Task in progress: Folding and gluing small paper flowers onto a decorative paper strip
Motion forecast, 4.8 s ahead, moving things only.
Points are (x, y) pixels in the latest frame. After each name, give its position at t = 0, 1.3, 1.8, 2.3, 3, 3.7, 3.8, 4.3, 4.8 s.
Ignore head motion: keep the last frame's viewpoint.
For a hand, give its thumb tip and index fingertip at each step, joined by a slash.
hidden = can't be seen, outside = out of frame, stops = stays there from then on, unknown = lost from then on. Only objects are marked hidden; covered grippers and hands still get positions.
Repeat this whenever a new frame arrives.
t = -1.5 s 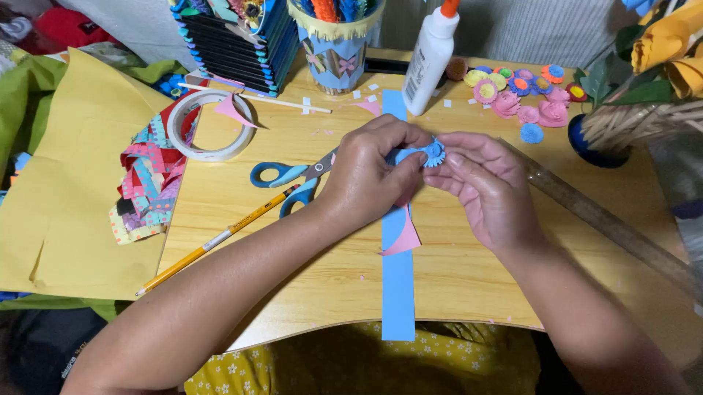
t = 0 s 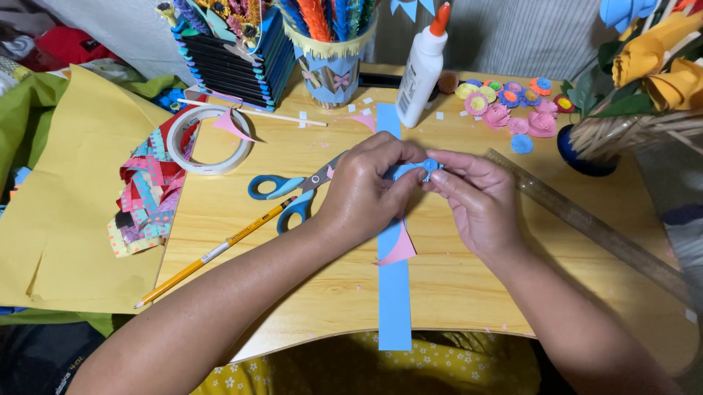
small blue fringed paper flower: (428, 169) (433, 181) (429, 200) (438, 225) (423, 175) (422, 169) (421, 168) (431, 162) (427, 173)
left hand: (423, 170)/(422, 162) (421, 177)/(412, 185) (416, 189)/(411, 191) (433, 219)/(440, 210) (417, 180)/(419, 168) (422, 172)/(418, 158) (423, 174)/(417, 163) (422, 183)/(417, 168) (409, 175)/(404, 176)
right hand: (435, 177)/(433, 152) (436, 174)/(435, 162) (435, 200)/(431, 187) (439, 228)/(420, 153) (432, 179)/(433, 135) (435, 170)/(428, 153) (433, 171)/(428, 156) (441, 160)/(441, 148) (433, 172)/(432, 159)

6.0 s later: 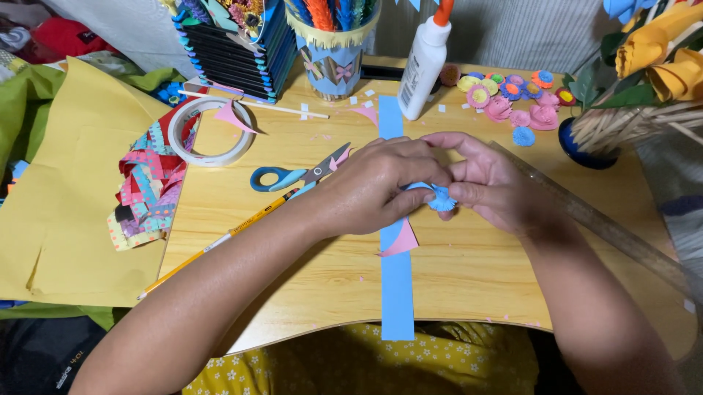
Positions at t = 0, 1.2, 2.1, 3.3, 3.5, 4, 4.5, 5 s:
small blue fringed paper flower: (440, 199) (429, 158) (433, 157) (437, 213) (436, 203) (425, 169) (423, 158) (428, 164)
left hand: (441, 198)/(447, 191) (426, 159)/(415, 152) (424, 171)/(418, 166) (436, 198)/(430, 197) (435, 197)/(442, 189) (415, 173)/(408, 163) (417, 161)/(402, 155) (427, 171)/(413, 162)
right hand: (447, 193)/(428, 143) (436, 168)/(432, 145) (440, 156)/(440, 142) (436, 215)/(420, 163) (438, 199)/(421, 150) (427, 194)/(425, 129) (429, 170)/(423, 146) (438, 160)/(430, 150)

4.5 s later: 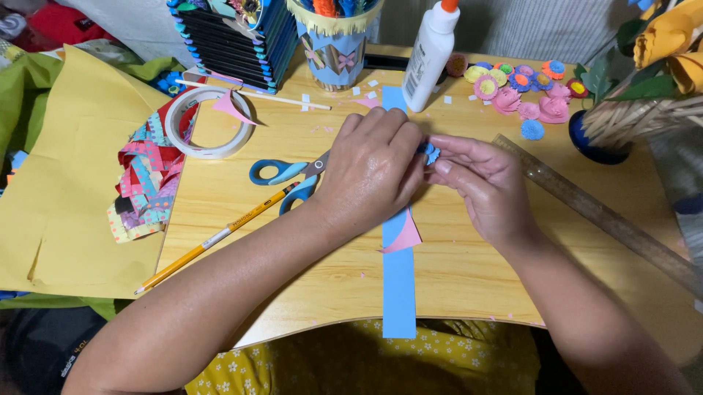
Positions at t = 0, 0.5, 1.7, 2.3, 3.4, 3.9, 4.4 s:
small blue fringed paper flower: (431, 153) (436, 159) (442, 193) (439, 189) (434, 160) (440, 153) (442, 176)
left hand: (424, 156)/(410, 149) (435, 165)/(421, 157) (428, 165)/(425, 177) (432, 184)/(442, 179) (422, 158)/(425, 151) (424, 160)/(425, 157) (426, 168)/(422, 169)
right hand: (436, 165)/(431, 139) (445, 154)/(437, 144) (450, 191)/(448, 180) (446, 180)/(438, 153) (444, 156)/(439, 144) (446, 150)/(448, 138) (449, 178)/(449, 163)

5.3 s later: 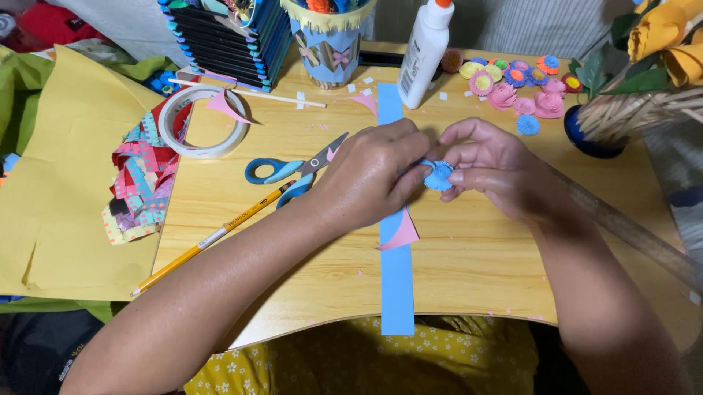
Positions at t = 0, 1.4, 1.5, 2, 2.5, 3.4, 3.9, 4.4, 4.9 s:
small blue fringed paper flower: (438, 176) (435, 152) (433, 155) (432, 154) (441, 152) (443, 181) (436, 157) (433, 154) (438, 150)
left hand: (427, 167)/(426, 162) (425, 152)/(425, 143) (430, 156)/(427, 147) (432, 156)/(420, 153) (429, 155)/(426, 153) (438, 177)/(436, 169) (427, 160)/(426, 151) stops
right hand: (450, 177)/(439, 143) (453, 146)/(444, 138) (452, 148)/(442, 138) (446, 151)/(433, 137) (446, 150)/(442, 137) (447, 183)/(439, 137) (458, 149)/(448, 111) (439, 153)/(439, 129) (443, 147)/(449, 125)

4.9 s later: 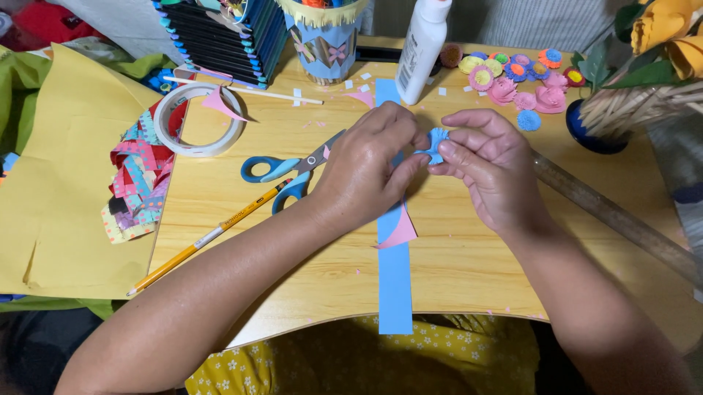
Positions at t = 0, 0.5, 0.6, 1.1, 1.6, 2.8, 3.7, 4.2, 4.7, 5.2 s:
small blue fringed paper flower: (436, 146) (431, 154) (430, 154) (439, 151) (441, 144) (503, 98) (476, 121) (443, 151) stops
white glue bottle with orange tip: (422, 49) (422, 49) (422, 49) (422, 49) (422, 49) (429, 37) (352, 27) (354, 42) (360, 49) (359, 52)
left hand: (426, 154)/(422, 147) (420, 152)/(412, 152) (421, 154)/(412, 152) (428, 149)/(416, 149) (430, 142)/(417, 150) (418, 67)/(433, 39) (392, 72)/(386, 50) (394, 77)/(392, 57) (398, 82)/(395, 62) (402, 85)/(401, 68)
right hand: (441, 143)/(447, 121) (437, 151)/(437, 142) (435, 156)/(435, 143) (434, 167)/(438, 144) (436, 157)/(445, 139) (496, 106)/(516, 92) (482, 125)/(486, 123) (446, 147)/(447, 154) (443, 149)/(447, 152) (443, 151)/(448, 155)

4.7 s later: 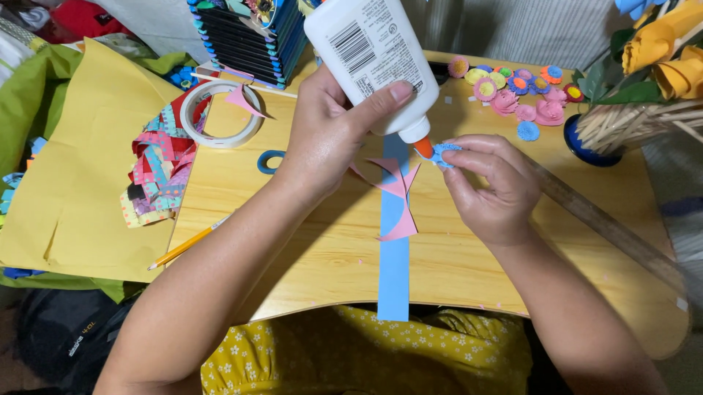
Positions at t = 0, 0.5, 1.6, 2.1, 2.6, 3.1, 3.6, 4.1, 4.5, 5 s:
small blue fringed paper flower: (444, 155) (444, 156) (442, 159) (443, 160) (445, 157) (407, 174) (408, 182) (407, 179) (431, 165) (440, 158)
white glue bottle with orange tip: (373, 59) (373, 62) (377, 64) (379, 66) (375, 63) (432, 93) (461, 61) (461, 61) (474, 75) (474, 75)
left hand: (406, 90)/(404, 72) (409, 92)/(409, 78) (411, 98)/(409, 81) (412, 98)/(412, 81) (410, 99)/(412, 80) (440, 86)/(434, 87) (464, 98)/(470, 74) (470, 93)/(474, 68) (476, 76)/(493, 62) (412, 173)/(428, 156)
right hand: (445, 153)/(448, 156) (444, 155)/(448, 158) (443, 156)/(444, 161) (444, 157)/(446, 163) (449, 155)/(453, 161) (422, 175)/(410, 183) (416, 181)/(408, 188) (416, 177)/(409, 184) (439, 165)/(435, 163) (444, 159)/(447, 159)

